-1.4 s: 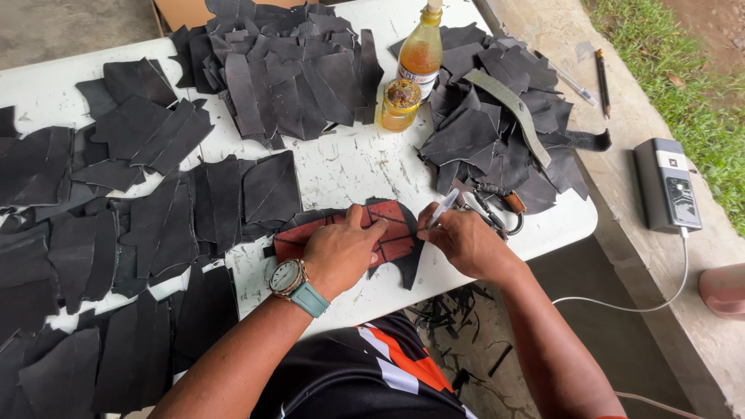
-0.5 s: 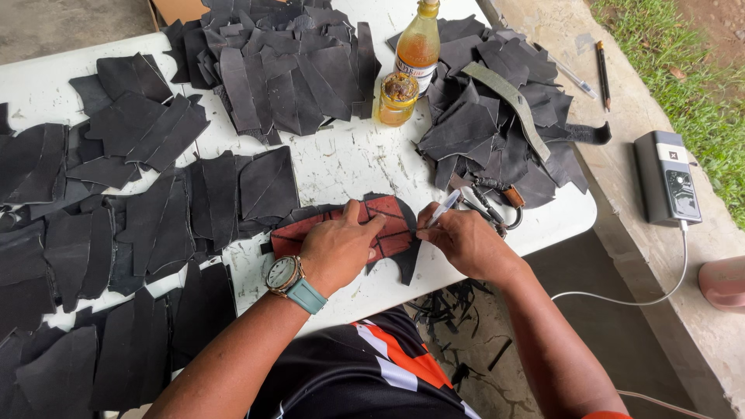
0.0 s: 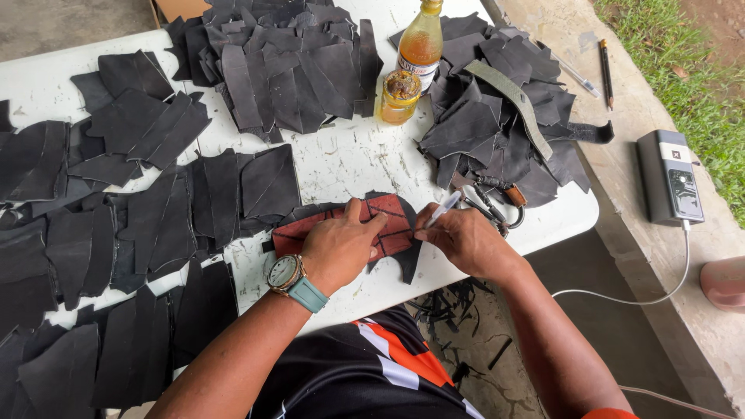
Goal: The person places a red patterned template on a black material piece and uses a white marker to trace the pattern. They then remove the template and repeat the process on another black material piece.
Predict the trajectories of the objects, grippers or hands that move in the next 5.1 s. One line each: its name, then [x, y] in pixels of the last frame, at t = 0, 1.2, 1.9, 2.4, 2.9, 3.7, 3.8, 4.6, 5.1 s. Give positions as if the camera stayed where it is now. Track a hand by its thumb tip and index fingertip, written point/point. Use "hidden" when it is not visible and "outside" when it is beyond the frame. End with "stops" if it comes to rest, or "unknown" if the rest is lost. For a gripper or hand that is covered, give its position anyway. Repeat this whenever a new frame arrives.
white marker pen: [442, 209] [443, 206] [441, 216] [420, 233] [431, 222] [403, 247] [408, 248] [394, 249] [441, 228]
left hand: [375, 254]/[381, 218] [376, 256]/[382, 218] [376, 256]/[382, 218] [372, 245]/[387, 225] [374, 251]/[385, 225] [363, 246]/[385, 228] [362, 247]/[384, 228] [364, 246]/[382, 230] [361, 255]/[384, 228]
right hand: [419, 239]/[419, 231] [427, 236]/[427, 228] [423, 236]/[424, 228] [408, 248]/[407, 242] [417, 241]/[415, 233] [383, 264]/[380, 259] [379, 265]/[378, 259] [377, 266]/[377, 260] [416, 248]/[414, 241]

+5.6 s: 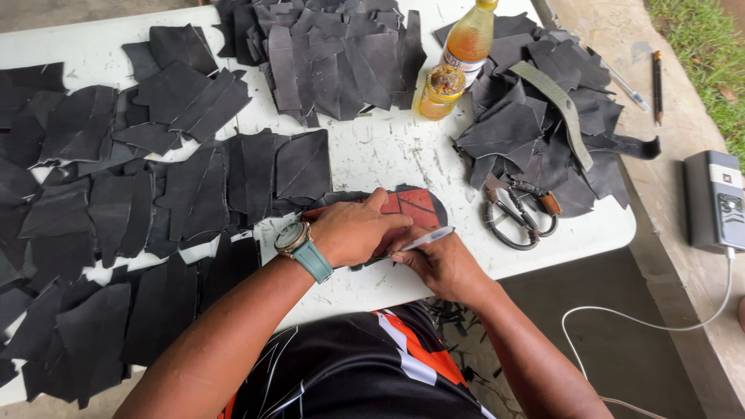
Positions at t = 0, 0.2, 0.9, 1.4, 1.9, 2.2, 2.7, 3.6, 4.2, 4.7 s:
white marker pen: [425, 240] [423, 242] [412, 239] [395, 242] [387, 248] [399, 248] [375, 261] [362, 251] [357, 187] [323, 232]
left hand: [379, 241]/[407, 221] [374, 252]/[400, 222] [374, 248]/[395, 222] [354, 257]/[393, 227] [360, 256]/[398, 227] [356, 249]/[378, 228] [317, 265]/[374, 231] [320, 265]/[375, 238] [394, 267]/[389, 250] [435, 290]/[406, 254]
right hand: [394, 257]/[396, 253] [388, 260]/[391, 253] [388, 259]/[389, 252] [369, 263]/[371, 256] [365, 265]/[366, 259] [371, 263]/[370, 257] [345, 278]/[347, 270] [335, 272]/[336, 262] [338, 219]/[341, 218] [309, 260]/[313, 257]

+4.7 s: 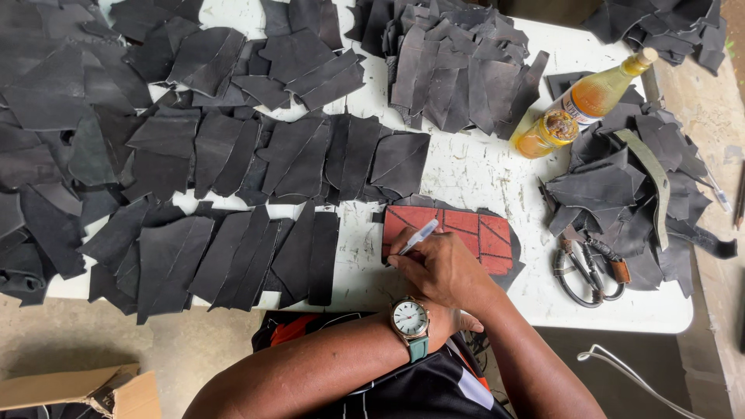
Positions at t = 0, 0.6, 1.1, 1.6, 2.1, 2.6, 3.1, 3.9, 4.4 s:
white marker pen: [417, 237] [415, 246] [421, 237] [423, 237] [424, 235] [430, 241] [429, 238] [448, 222] [455, 272]
left hand: [488, 325]/[465, 280] [482, 330]/[458, 304] [482, 328]/[464, 281] [487, 318]/[467, 282] [485, 321]/[465, 282] [485, 320]/[465, 279] [486, 319]/[466, 274] [491, 318]/[470, 262] [396, 250]/[447, 246]
right hand: [397, 261]/[398, 258] [402, 263]/[405, 263] [401, 254]/[404, 252] [399, 258]/[409, 263] [403, 256]/[405, 253] [404, 258]/[409, 255] [405, 258]/[411, 256] [422, 248]/[424, 245] [424, 281]/[428, 273]

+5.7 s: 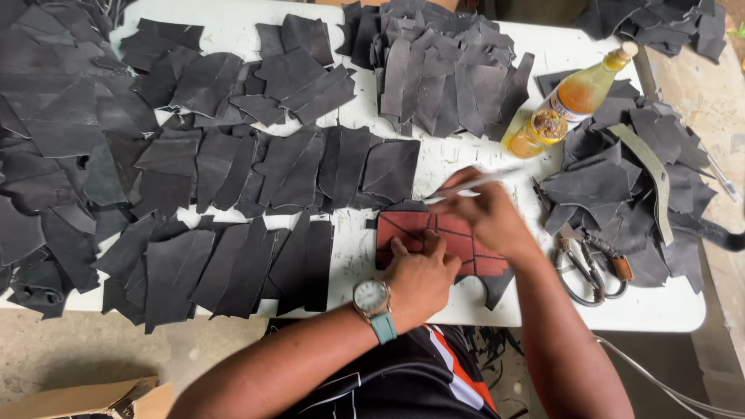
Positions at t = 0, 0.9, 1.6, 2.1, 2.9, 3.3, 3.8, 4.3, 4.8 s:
white marker pen: [471, 185] [404, 170] [498, 180] [503, 166] [436, 171] [524, 180] [542, 225] [557, 250] [539, 226]
black leather patchwork piece: [448, 247] [448, 247] [448, 247] [448, 247] [448, 247] [448, 247] [448, 247] [448, 247] [501, 252]
left hand: [444, 275]/[443, 258] [441, 275]/[449, 249] [445, 275]/[466, 237] [455, 271]/[466, 237] [446, 272]/[463, 239] [466, 266]/[470, 242] [468, 265]/[489, 232] [465, 264]/[484, 232] [482, 291]/[484, 221]
right hand: [457, 197]/[448, 189] [392, 199]/[390, 192] [471, 205]/[473, 203] [473, 189]/[472, 182] [418, 201]/[419, 198] [500, 205]/[501, 205] [519, 232]/[521, 225] [527, 257]/[527, 252] [545, 251]/[554, 227]

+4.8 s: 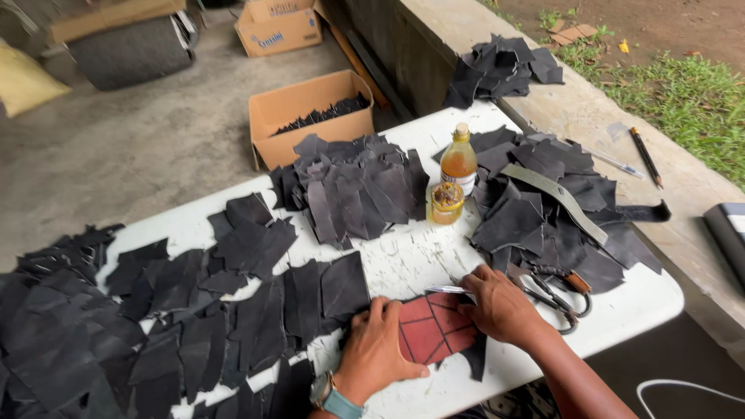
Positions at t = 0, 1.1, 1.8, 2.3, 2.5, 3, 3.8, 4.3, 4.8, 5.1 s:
white marker pen: [449, 290] [479, 239] [505, 247] [397, 305] [361, 317] [444, 245] [342, 270] [329, 325] [263, 386] [275, 370]
red patterned template: [426, 329] [426, 329] [426, 329] [370, 329] [367, 343] [461, 287] stops
black leather patchwork piece: [419, 332] [366, 282] [321, 256] [326, 216] stops
black leather patchwork piece: [274, 396] [274, 396] [274, 396] [274, 396] [274, 396] [274, 396] [274, 396] [274, 396] outside outside
left hand: [424, 374]/[398, 310] [337, 310]/[352, 307] [308, 295]/[324, 283] [289, 291]/[287, 275] [292, 347]/[281, 323] [293, 344]/[276, 318] [269, 337]/[243, 305] [208, 365]/[204, 345] outside outside
right hand: [464, 309]/[460, 285] [448, 253]/[429, 248] [472, 257]/[456, 239] [388, 333]/[390, 293] [368, 355]/[359, 308] [437, 270]/[445, 244] [333, 300]/[349, 265] [319, 364]/[322, 355] outside/[272, 371] [279, 415]/[276, 374]

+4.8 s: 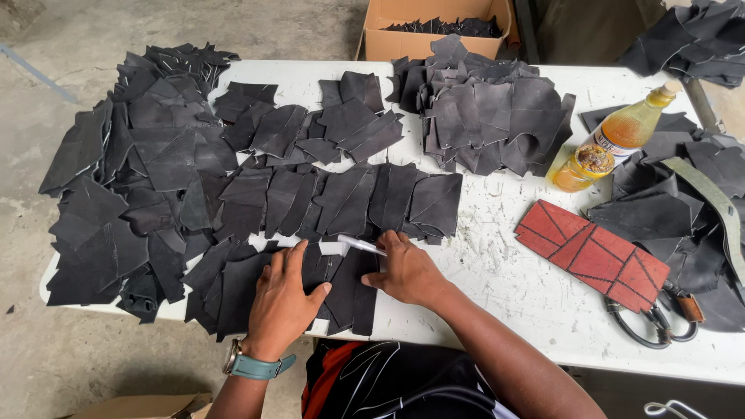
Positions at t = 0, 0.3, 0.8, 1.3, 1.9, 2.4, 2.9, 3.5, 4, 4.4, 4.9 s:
white marker pen: [362, 246] [378, 237] [485, 227] [509, 209] [540, 186] stops
red patterned template: [591, 255] [591, 255] [591, 255] [591, 255] [591, 255] [581, 243] [538, 245] [467, 284] [459, 282] stops
black leather patchwork piece: [335, 291] [345, 285] [457, 262] [485, 269] [466, 277] stops
left hand: [328, 288]/[301, 238] [321, 283]/[295, 237] [454, 300]/[414, 220] [433, 246]/[446, 227] [409, 264]/[413, 249] [396, 273]/[400, 255] [387, 249]/[394, 251] [406, 276]/[399, 254] [404, 278]/[396, 254] [395, 270]/[400, 253] [396, 273]/[396, 251]
right hand: [363, 279]/[381, 235] [381, 272]/[387, 239] [463, 264]/[460, 228] [538, 198]/[576, 157] [512, 292]/[528, 244] [592, 293]/[623, 220] [569, 301]/[597, 242] [537, 313]/[541, 282] [534, 306]/[532, 285] [527, 331]/[535, 289] [527, 325]/[530, 289]

